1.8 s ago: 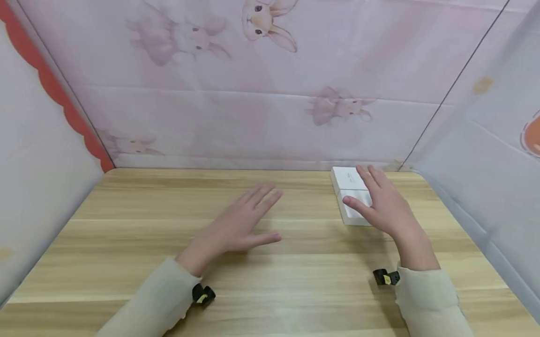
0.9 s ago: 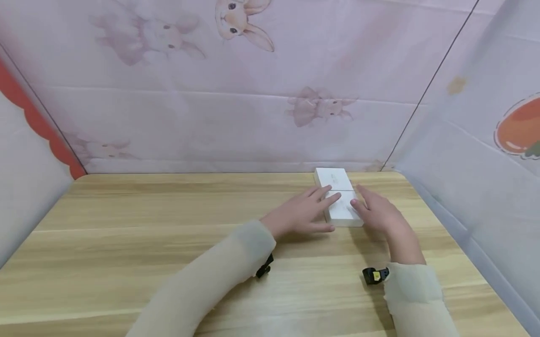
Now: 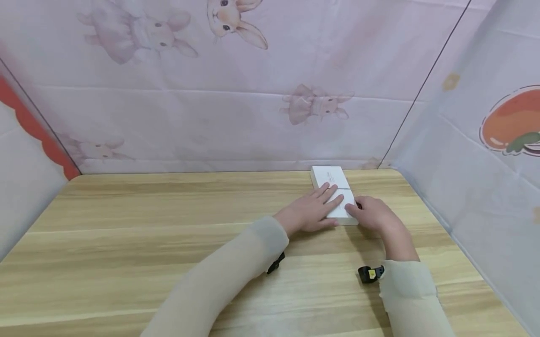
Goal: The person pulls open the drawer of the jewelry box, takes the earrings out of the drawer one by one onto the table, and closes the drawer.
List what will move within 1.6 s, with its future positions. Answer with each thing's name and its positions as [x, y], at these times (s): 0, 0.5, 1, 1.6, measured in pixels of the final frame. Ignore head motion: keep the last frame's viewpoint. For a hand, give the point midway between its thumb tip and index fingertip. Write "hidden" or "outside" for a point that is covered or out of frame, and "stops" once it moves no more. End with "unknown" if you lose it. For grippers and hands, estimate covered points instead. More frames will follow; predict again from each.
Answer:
white jewelry box: [340, 206] [337, 209] [331, 212] [317, 219]
left hand: [337, 208] [332, 211] [326, 215] [310, 223]
right hand: [343, 205] [339, 213] [334, 217] [318, 224]

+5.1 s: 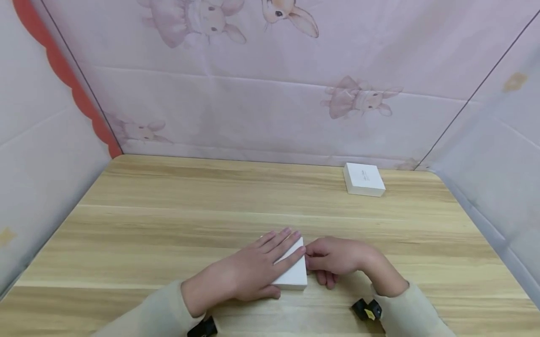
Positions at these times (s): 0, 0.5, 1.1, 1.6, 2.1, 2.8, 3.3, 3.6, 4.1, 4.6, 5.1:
right hand: [300, 267] [302, 268] [305, 269] [307, 269] [309, 269] [309, 269] stops

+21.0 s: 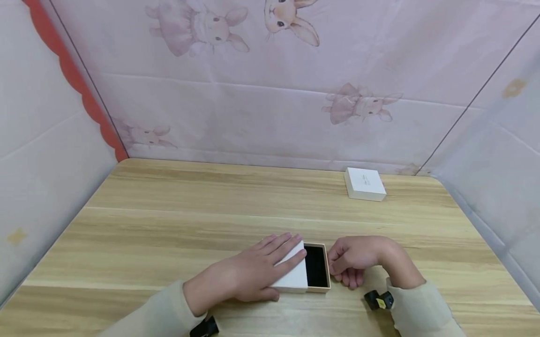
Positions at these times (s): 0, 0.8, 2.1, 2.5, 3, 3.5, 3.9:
right hand: [331, 275] [335, 275] [339, 274] stops

